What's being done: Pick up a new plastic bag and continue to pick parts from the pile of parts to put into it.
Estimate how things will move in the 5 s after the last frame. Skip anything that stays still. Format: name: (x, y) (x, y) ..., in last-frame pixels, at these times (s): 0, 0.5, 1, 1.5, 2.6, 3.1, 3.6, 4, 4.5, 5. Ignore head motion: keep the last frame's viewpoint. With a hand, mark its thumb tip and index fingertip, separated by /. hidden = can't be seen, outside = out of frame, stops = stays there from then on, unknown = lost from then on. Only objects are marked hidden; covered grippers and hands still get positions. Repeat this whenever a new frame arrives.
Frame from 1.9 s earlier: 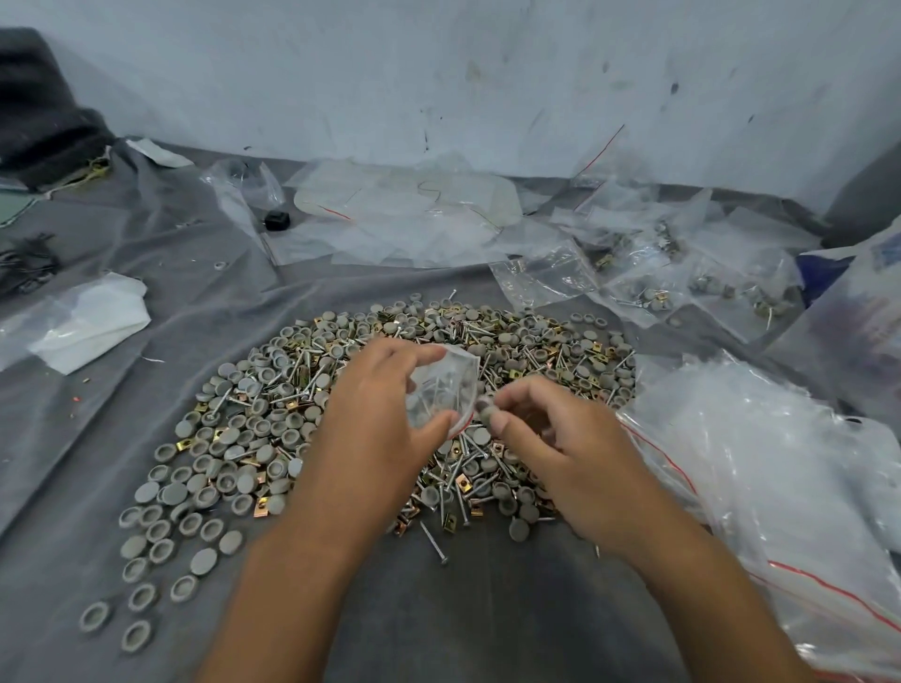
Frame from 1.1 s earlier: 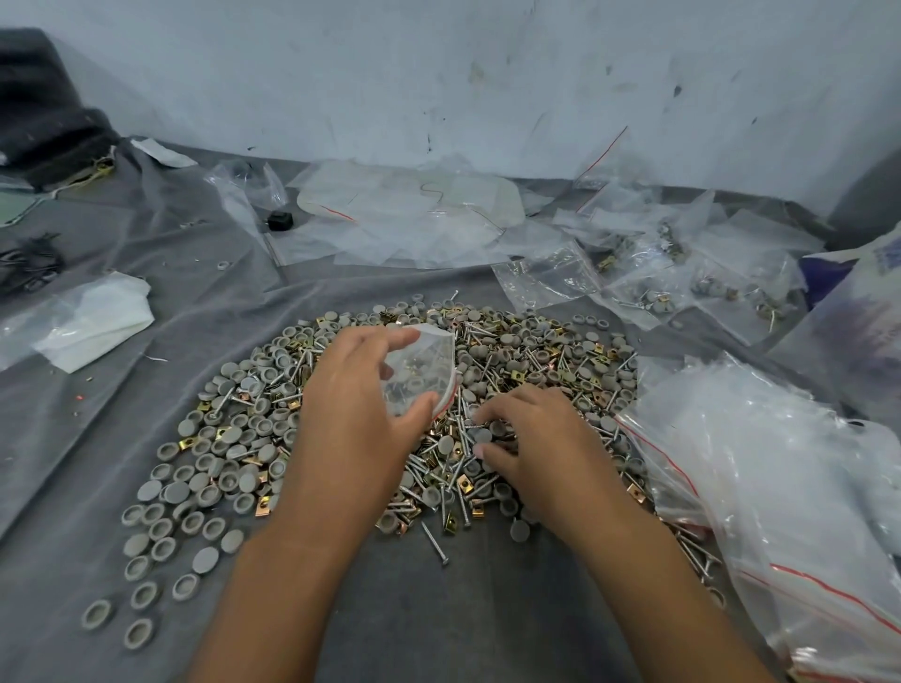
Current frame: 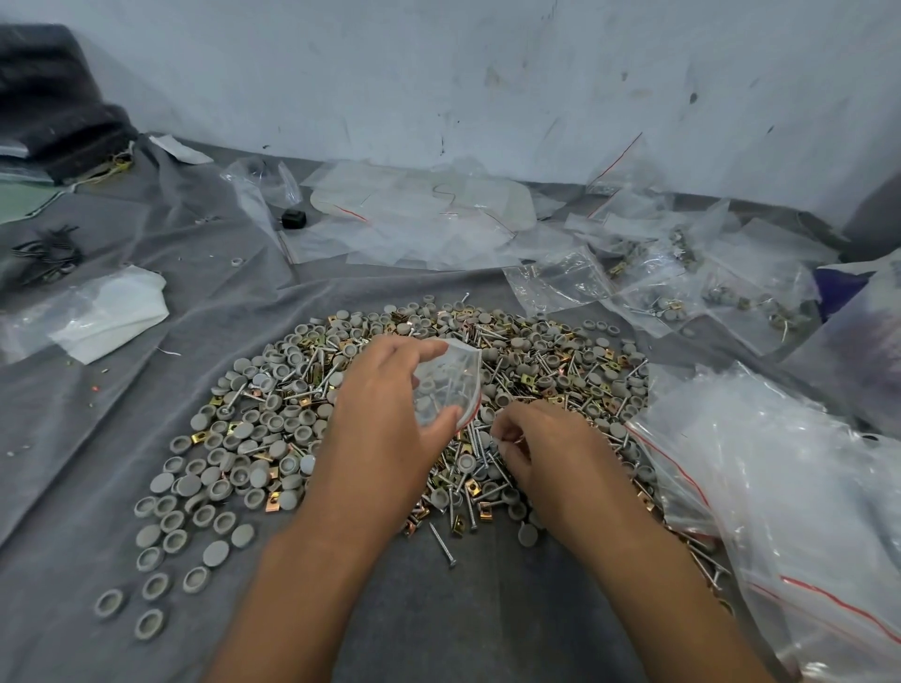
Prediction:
clear zip bag with red seal: (446, 384) (450, 385) (447, 387) (448, 386) (453, 383) (449, 385) (430, 371) (427, 373) (442, 383) (434, 378)
left hand: (454, 411)/(445, 342) (458, 406)/(448, 338) (469, 409)/(457, 347) (454, 409)/(449, 341) (466, 408)/(452, 340) (462, 409)/(447, 341) (435, 398)/(422, 333) (433, 399)/(421, 336) (456, 407)/(443, 343) (441, 405)/(430, 336)
right hand: (499, 434)/(492, 427) (498, 437)/(489, 425) (461, 391)/(464, 378) (511, 393)/(511, 357) (488, 359)/(490, 348) (478, 377)/(480, 366) (471, 433)/(490, 433) (479, 417)/(481, 422) (470, 369)/(473, 366) (487, 402)/(478, 382)

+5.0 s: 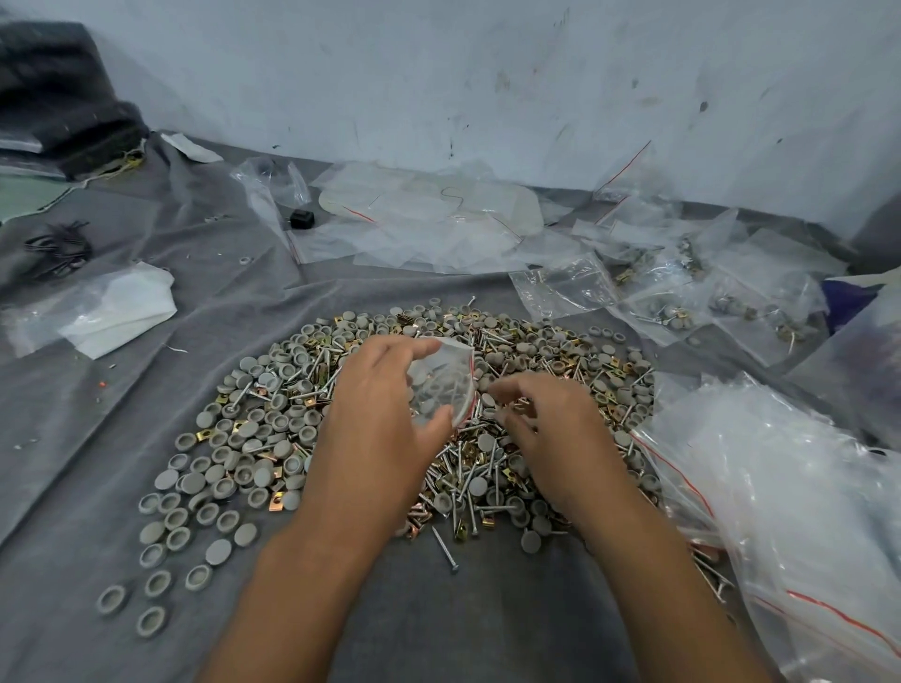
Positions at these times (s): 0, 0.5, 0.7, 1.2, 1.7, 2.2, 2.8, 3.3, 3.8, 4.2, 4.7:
right hand: (493, 407)/(484, 386) (479, 413)/(477, 414) (480, 407)/(472, 401) (482, 385)/(481, 389) (458, 387)/(456, 375) (488, 436)/(477, 413) (472, 423)/(481, 430) (485, 419)/(478, 409) (479, 432)/(476, 415) (493, 415)/(492, 418) (473, 439)/(466, 421)

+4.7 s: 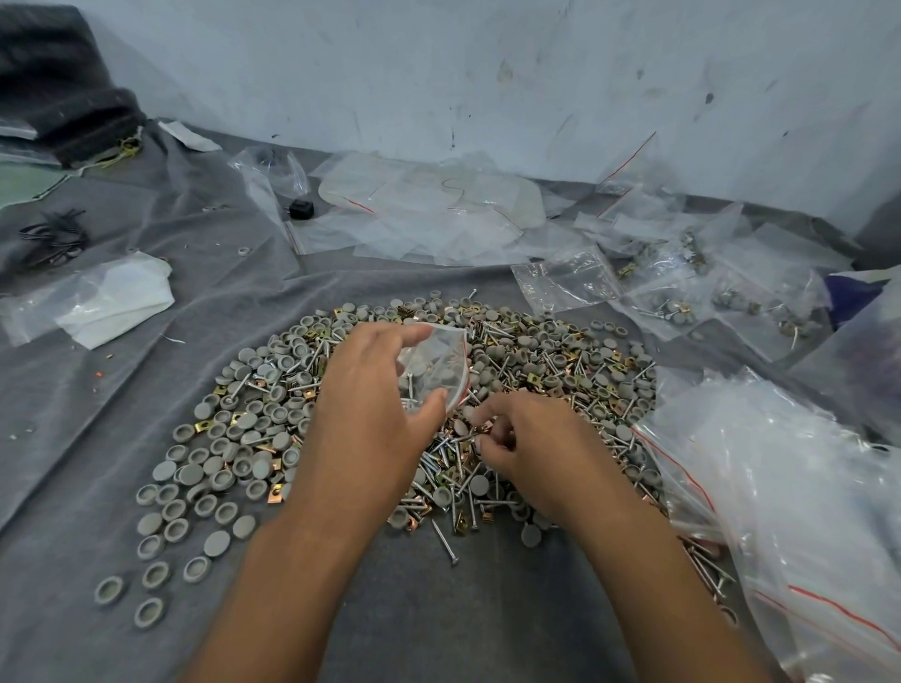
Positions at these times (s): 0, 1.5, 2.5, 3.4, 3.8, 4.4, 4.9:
clear zip bag with red seal: (434, 368) (442, 375) (427, 353) (440, 374) (450, 387) (437, 369) (434, 368)
left hand: (442, 392)/(427, 326) (453, 397)/(439, 334) (431, 379)/(414, 311) (445, 403)/(435, 328) (462, 413)/(453, 340) (444, 400)/(431, 328) (443, 396)/(428, 325)
right hand: (474, 433)/(467, 414) (485, 361)/(484, 346) (456, 466)/(457, 446) (460, 423)/(458, 427) (469, 384)/(476, 359) (458, 486)/(470, 469) (469, 509)/(454, 489)

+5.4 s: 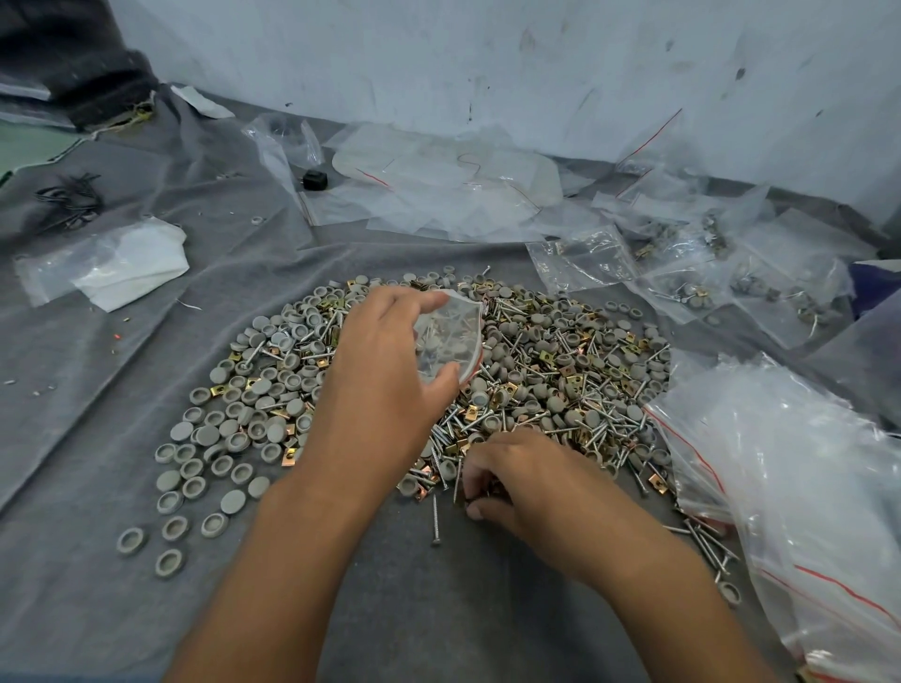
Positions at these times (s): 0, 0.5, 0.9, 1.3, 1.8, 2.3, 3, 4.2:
right hand: (462, 507)/(465, 492) (461, 443)/(456, 437) (459, 471)/(455, 453) (476, 403)/(479, 408) (480, 337)/(489, 328) (458, 461)/(441, 441) (460, 433)/(460, 443) (529, 328)/(541, 324)

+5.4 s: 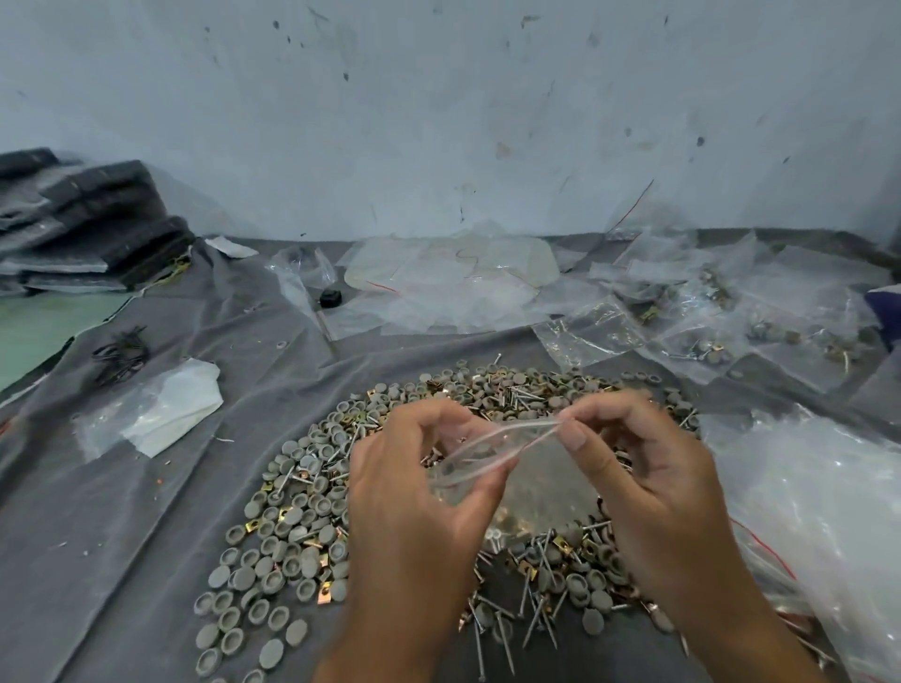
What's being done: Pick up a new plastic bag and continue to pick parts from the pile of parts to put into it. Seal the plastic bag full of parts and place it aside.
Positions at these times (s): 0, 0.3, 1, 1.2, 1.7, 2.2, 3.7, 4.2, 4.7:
clear zip bag with red seal: (518, 479) (514, 479) (512, 501) (508, 501) (519, 494) (552, 488) (697, 303) stops
clear zip bag with red seal: hidden hidden hidden hidden hidden hidden outside (754, 549) (499, 545)
left hand: (522, 466)/(484, 423) (540, 456)/(472, 406) (541, 468)/(493, 409) (543, 458)/(492, 403) (517, 458)/(473, 435) (520, 466)/(446, 437) (513, 427)/(474, 387) (630, 500)/(589, 437) (507, 481)/(499, 456)
right hand: (567, 425)/(556, 420) (583, 421)/(568, 428) (545, 443)/(526, 447) (541, 447)/(520, 454) (544, 457)/(549, 437) (593, 439)/(621, 388) (876, 646)/(868, 596) (751, 391)/(716, 371) (581, 486)/(557, 448)

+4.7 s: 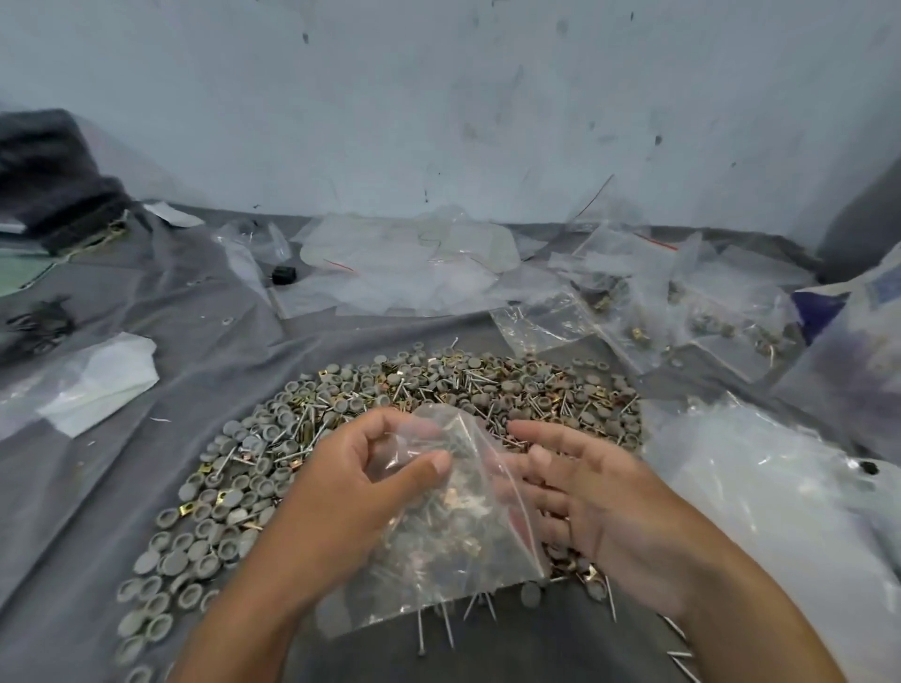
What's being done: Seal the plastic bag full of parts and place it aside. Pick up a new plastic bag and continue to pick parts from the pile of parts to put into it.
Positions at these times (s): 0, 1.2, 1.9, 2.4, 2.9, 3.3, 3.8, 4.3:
clear zip bag with red seal: (439, 524) (375, 368) (438, 417) (478, 440) (478, 449) (476, 434) stops
round gray plastic cap: hidden hidden (525, 572) (556, 449) (524, 440) hidden hidden hidden
left hand: (450, 460)/(444, 436) (374, 410)/(382, 411) (413, 461)/(444, 447) (443, 463)/(474, 458) (496, 479)/(489, 420) (461, 460)/(457, 398) (473, 464)/(466, 398) (473, 466)/(461, 395)
right hand: (523, 466)/(503, 430) (503, 559)/(508, 528) (509, 556)/(502, 535) (558, 460)/(551, 431) (529, 437)/(532, 418) (514, 516)/(532, 504) (537, 563)/(531, 548) (542, 550)/(538, 556)

